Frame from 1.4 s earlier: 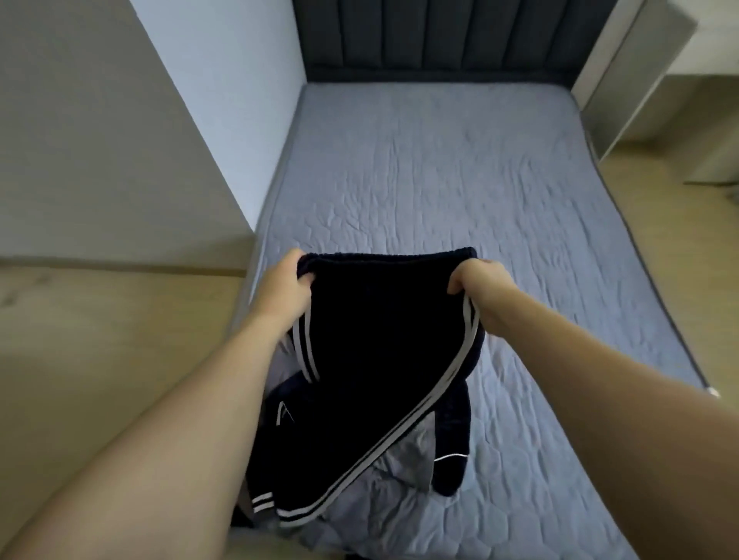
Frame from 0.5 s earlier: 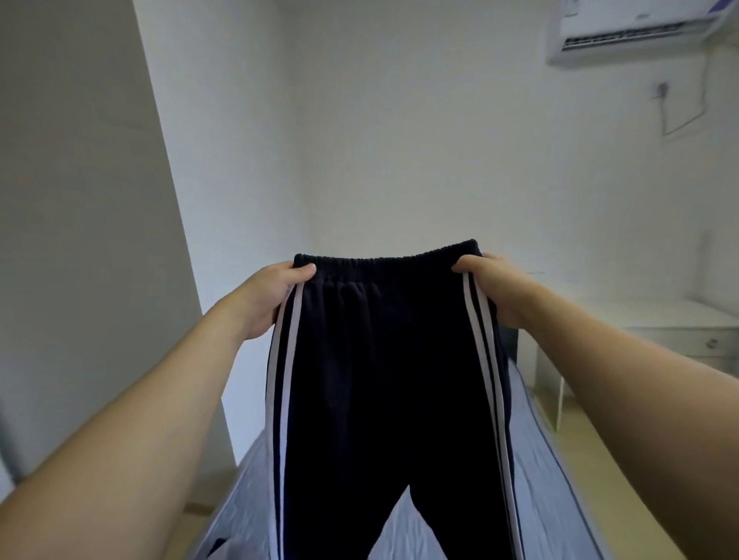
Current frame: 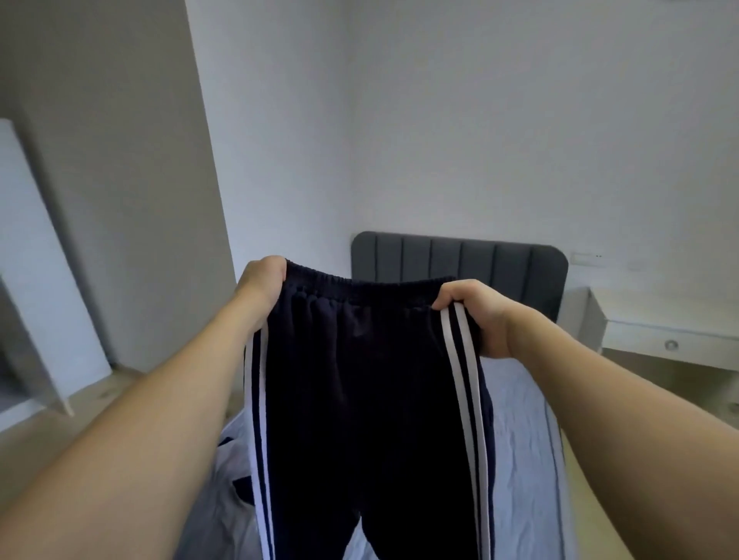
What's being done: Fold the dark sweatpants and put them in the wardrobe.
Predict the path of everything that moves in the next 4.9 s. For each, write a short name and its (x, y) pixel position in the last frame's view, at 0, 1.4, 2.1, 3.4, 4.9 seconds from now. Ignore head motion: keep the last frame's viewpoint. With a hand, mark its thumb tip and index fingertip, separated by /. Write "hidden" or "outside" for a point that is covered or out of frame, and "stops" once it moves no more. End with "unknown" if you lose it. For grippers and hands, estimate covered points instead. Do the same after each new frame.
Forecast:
dark sweatpants with white stripes: (367, 433) (494, 476) (475, 515) (421, 538) (455, 524)
left hand: (279, 280)/(268, 276) (439, 405)/(439, 404) (451, 489)/(437, 477) outside (453, 498)/(451, 501)
right hand: (438, 317)/(435, 326) (502, 420)/(501, 419) (486, 490)/(480, 474) (382, 553)/(369, 543) (462, 462)/(458, 449)

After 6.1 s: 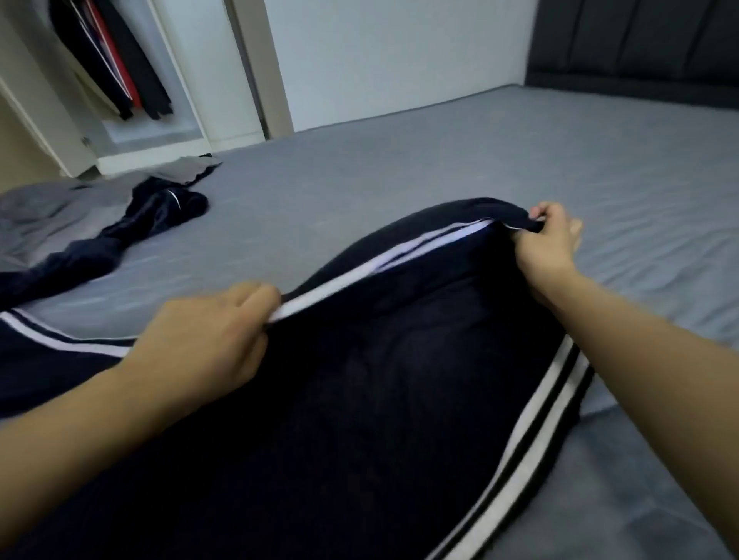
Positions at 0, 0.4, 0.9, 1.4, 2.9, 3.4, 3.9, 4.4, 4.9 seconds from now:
dark sweatpants with white stripes: (346, 404) (326, 456) (228, 533) outside outside outside outside outside outside
left hand: (257, 327)/(257, 316) outside outside/(111, 528) outside outside outside outside outside outside
right hand: (520, 229)/(524, 215) (564, 295)/(563, 283) (351, 369)/(371, 322) (144, 535)/(238, 444) outside outside (324, 510)/(337, 482) (282, 493)/(314, 409) outside

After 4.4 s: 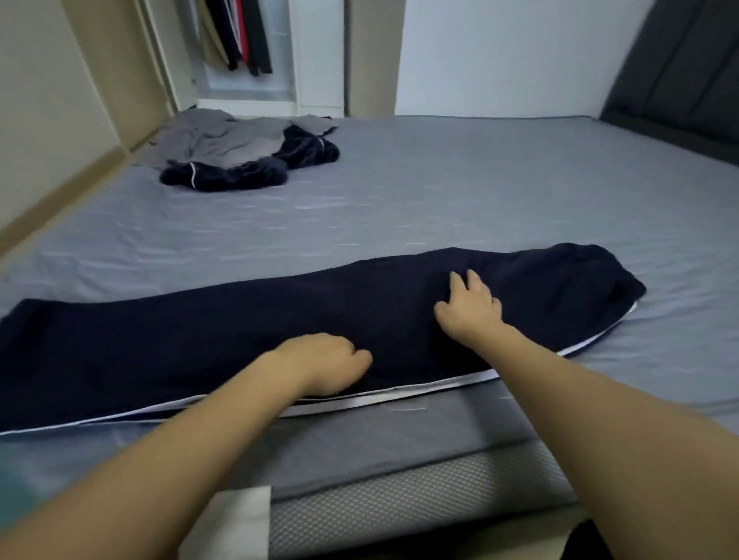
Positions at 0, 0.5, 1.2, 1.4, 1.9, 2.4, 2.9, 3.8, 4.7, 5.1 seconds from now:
dark sweatpants with white stripes: (335, 323) (311, 339) (456, 311) (497, 308) (500, 307) (524, 304) (500, 314) (488, 317) (418, 307) (448, 295)
left hand: (365, 355)/(348, 368) (10, 356)/(9, 362) (472, 230)/(471, 234) (584, 228)/(576, 242) (541, 242)/(537, 249) (567, 225)/(556, 239) (503, 256)/(485, 260) (445, 269)/(407, 281) (258, 329)/(306, 284) (361, 244)/(360, 247)
right hand: (443, 303)/(458, 273) (136, 381)/(156, 337) (550, 256)/(528, 266) (620, 252)/(576, 274) (566, 297)/(571, 298) (632, 280)/(626, 279) (603, 255)/(619, 239) (553, 264)/(573, 247) (345, 398)/(350, 377) (426, 292)/(434, 257)

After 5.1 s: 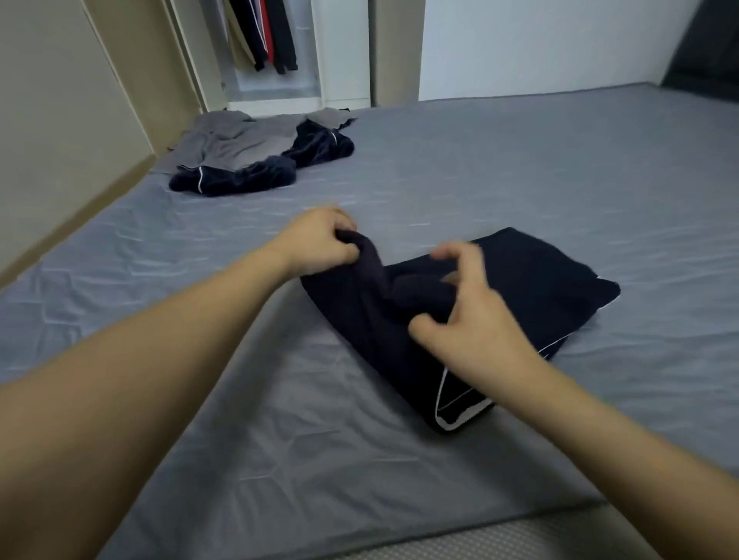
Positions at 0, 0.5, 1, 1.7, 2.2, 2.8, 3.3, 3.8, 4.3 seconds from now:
dark sweatpants with white stripes: (450, 318) (507, 308) (486, 313) (298, 121) hidden hidden hidden hidden outside
left hand: (352, 254)/(351, 258) (513, 219)/(508, 216) (429, 256)/(404, 275) (245, 58)/(241, 99) unknown
right hand: (415, 319)/(424, 276) (570, 267)/(599, 289) (495, 254)/(521, 274) (333, 72)/(345, 79) unknown

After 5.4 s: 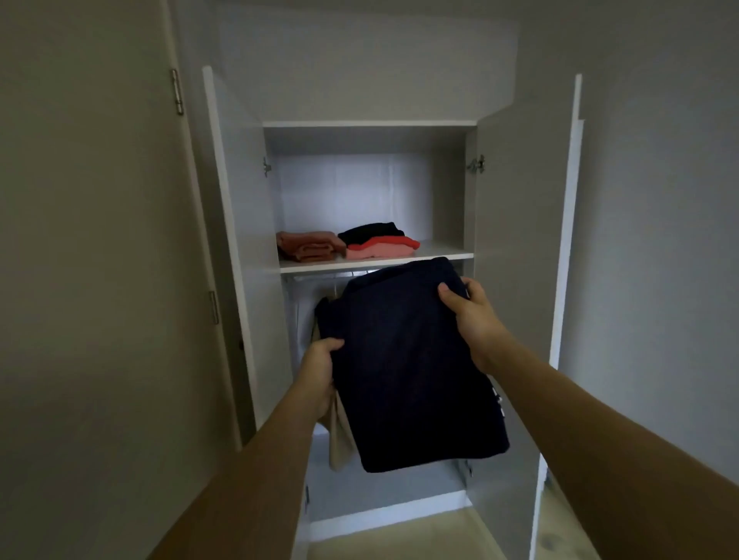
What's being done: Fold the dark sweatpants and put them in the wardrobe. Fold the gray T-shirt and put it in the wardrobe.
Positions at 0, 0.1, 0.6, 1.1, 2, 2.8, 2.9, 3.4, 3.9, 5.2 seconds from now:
dark sweatpants with white stripes: (413, 367) (404, 322) (391, 241) (384, 206) (389, 232) (402, 231) stops
left hand: (347, 343)/(352, 338) (354, 310)/(357, 308) (361, 226)/(359, 229) (377, 187)/(372, 189) (394, 224)/(393, 232) (482, 271)/(486, 258) (492, 278)/(496, 265) (615, 345)/(628, 323) outside unknown
right hand: (440, 281)/(442, 280) (432, 256)/(434, 257) (417, 213)/(420, 215) (401, 203)/(399, 202) (408, 228)/(411, 232) (494, 273)/(507, 261) (506, 281)/(519, 268) (663, 378)/(700, 360) unknown

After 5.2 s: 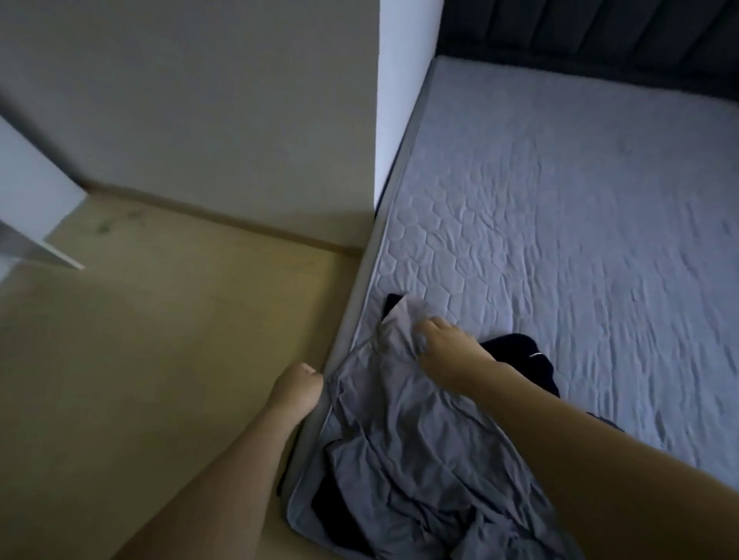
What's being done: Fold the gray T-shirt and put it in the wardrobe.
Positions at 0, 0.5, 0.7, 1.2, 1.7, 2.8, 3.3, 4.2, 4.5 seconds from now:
gray printed T-shirt: (421, 456) (411, 432) (408, 429) (501, 473) outside outside hidden outside outside
left hand: (312, 381)/(315, 387) (350, 450)/(338, 442) (338, 446)/(338, 451) (390, 460)/(368, 483) unknown
right hand: (421, 351)/(413, 324) (343, 396)/(327, 372) (341, 380)/(339, 376) (463, 342)/(473, 336) outside outside outside outside outside

